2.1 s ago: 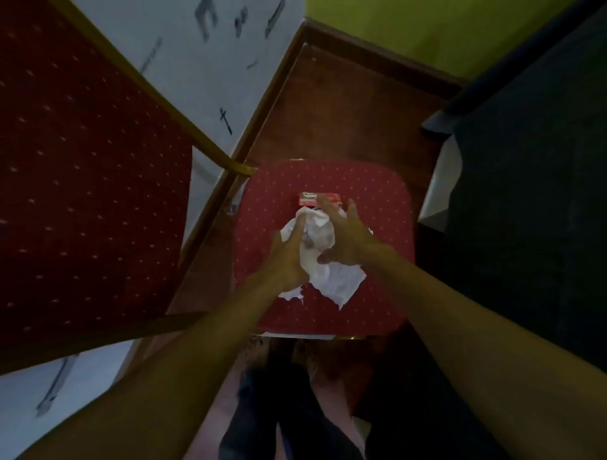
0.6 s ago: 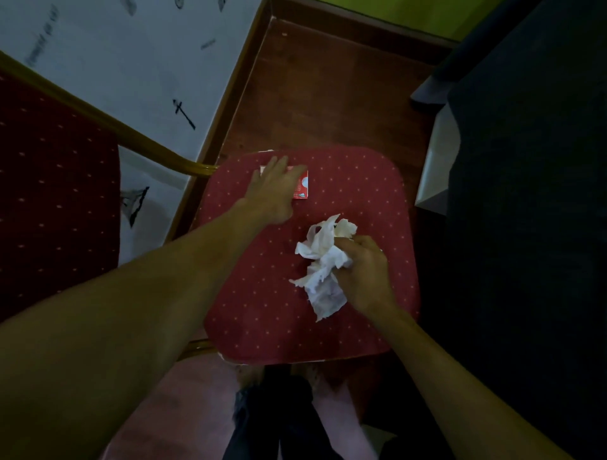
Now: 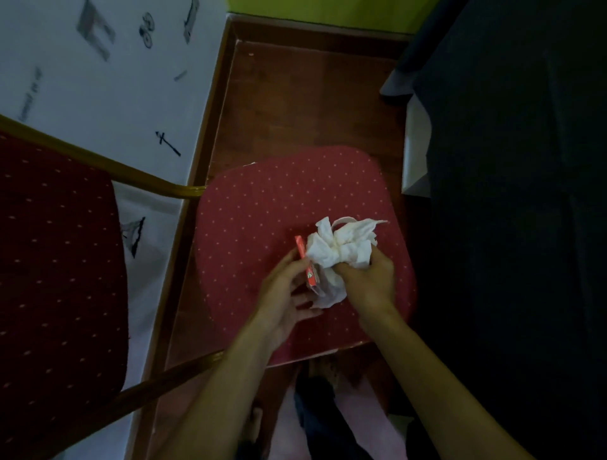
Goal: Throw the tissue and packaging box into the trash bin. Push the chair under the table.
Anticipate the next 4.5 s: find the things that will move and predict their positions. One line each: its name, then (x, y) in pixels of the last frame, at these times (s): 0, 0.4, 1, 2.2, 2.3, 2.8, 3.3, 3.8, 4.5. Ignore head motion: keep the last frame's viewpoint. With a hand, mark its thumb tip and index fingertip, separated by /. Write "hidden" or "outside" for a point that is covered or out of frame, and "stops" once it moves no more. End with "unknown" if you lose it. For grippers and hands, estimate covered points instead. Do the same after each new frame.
crumpled white tissue: (340, 251) (354, 275) hidden outside outside outside outside outside hidden
small red packaging box: (306, 263) (303, 323) hidden outside outside hidden hidden hidden hidden
left hand: (312, 258)/(315, 247) (311, 317)/(331, 283) unknown
right hand: (334, 263)/(338, 251) (320, 322)/(346, 294) unknown

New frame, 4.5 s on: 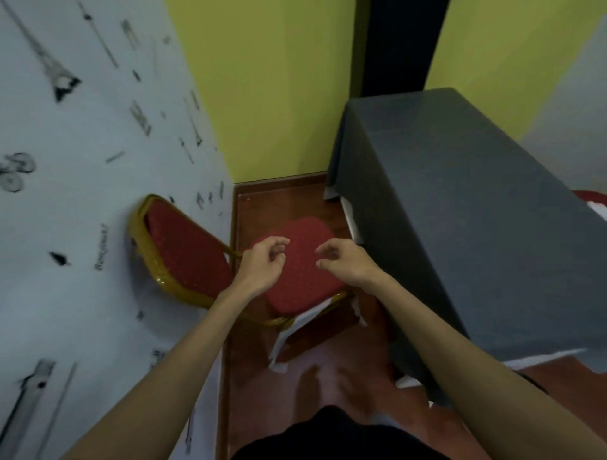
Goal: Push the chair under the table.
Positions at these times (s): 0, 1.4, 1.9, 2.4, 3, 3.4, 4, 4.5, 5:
red chair with gold frame: (280, 275) (256, 263) (286, 250) (321, 236) (335, 216) (343, 199) (341, 197) (349, 201) (350, 200)
left hand: (280, 255)/(288, 242) (148, 221)/(145, 217) (214, 204)/(214, 200) (275, 191)/(269, 188) (295, 187)/(308, 176) (320, 164)/(328, 159) (324, 162)/(330, 155) (334, 165)/(338, 159) (332, 168)/(338, 160)
right hand: (317, 263)/(315, 252) (156, 279)/(170, 250) (222, 255)/(232, 227) (285, 236)/(291, 209) (309, 212)/(314, 189) (323, 194)/(332, 176) (323, 192)/(337, 173) (334, 200)/(345, 177) (338, 197)/(349, 189)

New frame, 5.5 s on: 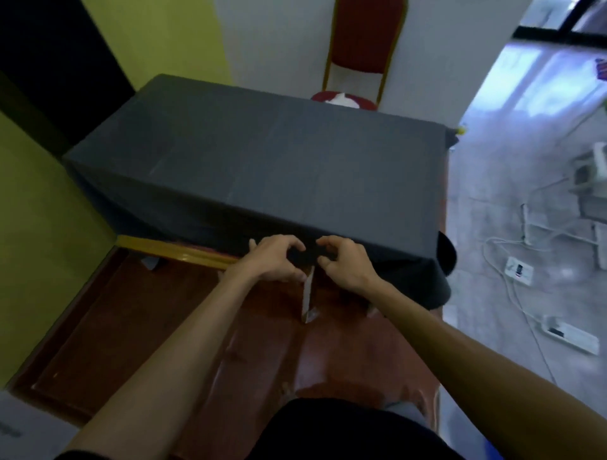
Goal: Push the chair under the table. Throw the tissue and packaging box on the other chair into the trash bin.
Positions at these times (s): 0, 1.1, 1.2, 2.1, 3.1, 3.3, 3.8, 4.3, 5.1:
left hand: (306, 275)/(303, 246) (524, 169)/(514, 165) (530, 156)/(520, 154) (519, 118)/(510, 118) (455, 75)/(446, 78) (448, 56)/(439, 60) (421, 45)/(413, 49) (381, 77)/(376, 79) (354, 112)/(351, 117)
right hand: (321, 258)/(319, 238) (561, 165)/(544, 160) (562, 155)/(544, 149) (536, 121)/(521, 117) (461, 68)/(450, 70) (452, 49)/(441, 53) (422, 35)/(411, 40) (381, 62)/(371, 67) (353, 107)/(342, 104)

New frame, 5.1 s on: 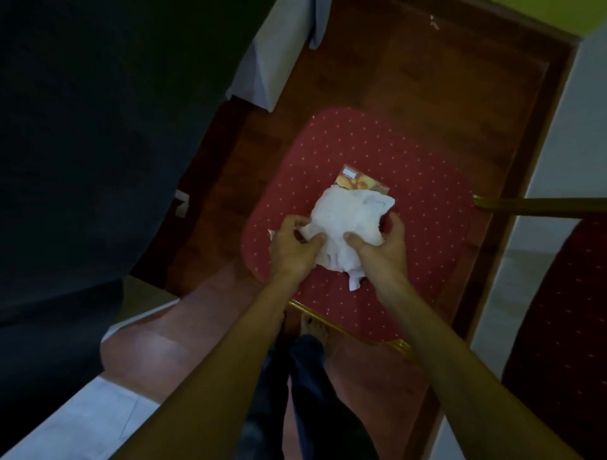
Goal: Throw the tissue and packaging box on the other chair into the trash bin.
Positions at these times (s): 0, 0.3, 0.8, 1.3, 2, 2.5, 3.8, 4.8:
white tissue with orange snack box: (347, 223) (336, 219) (318, 209) outside hidden outside outside hidden
left hand: (323, 233)/(312, 223) (313, 234)/(302, 216) (284, 242)/(276, 238) (34, 302)/(62, 261) unknown
right hand: (345, 235)/(381, 211) (331, 221)/(349, 227) (321, 210)/(342, 205) (62, 168)/(207, 112) unknown

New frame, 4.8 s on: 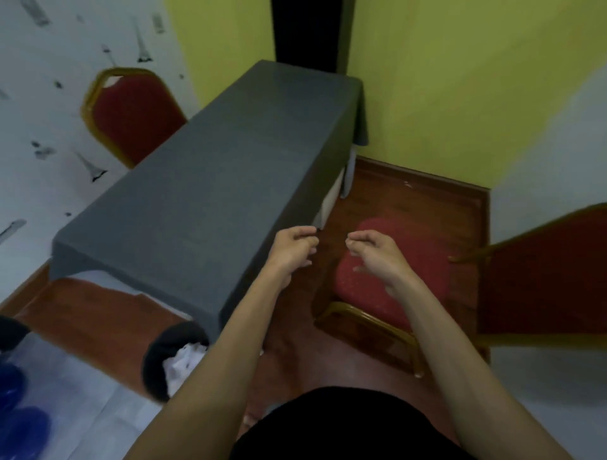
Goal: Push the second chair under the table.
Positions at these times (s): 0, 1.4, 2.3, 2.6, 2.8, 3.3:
red chair with gold frame: (432, 285) (557, 269) (463, 205) (433, 191) (420, 185) (396, 165)
left hand: (316, 240)/(318, 231) outside (510, 234)/(496, 194) (461, 221)/(458, 183) (448, 217)/(445, 180) (401, 199)/(401, 161)
right hand: (349, 241)/(346, 237) outside (501, 185)/(496, 189) (464, 172)/(460, 176) (450, 171)/(444, 175) (400, 149)/(397, 158)

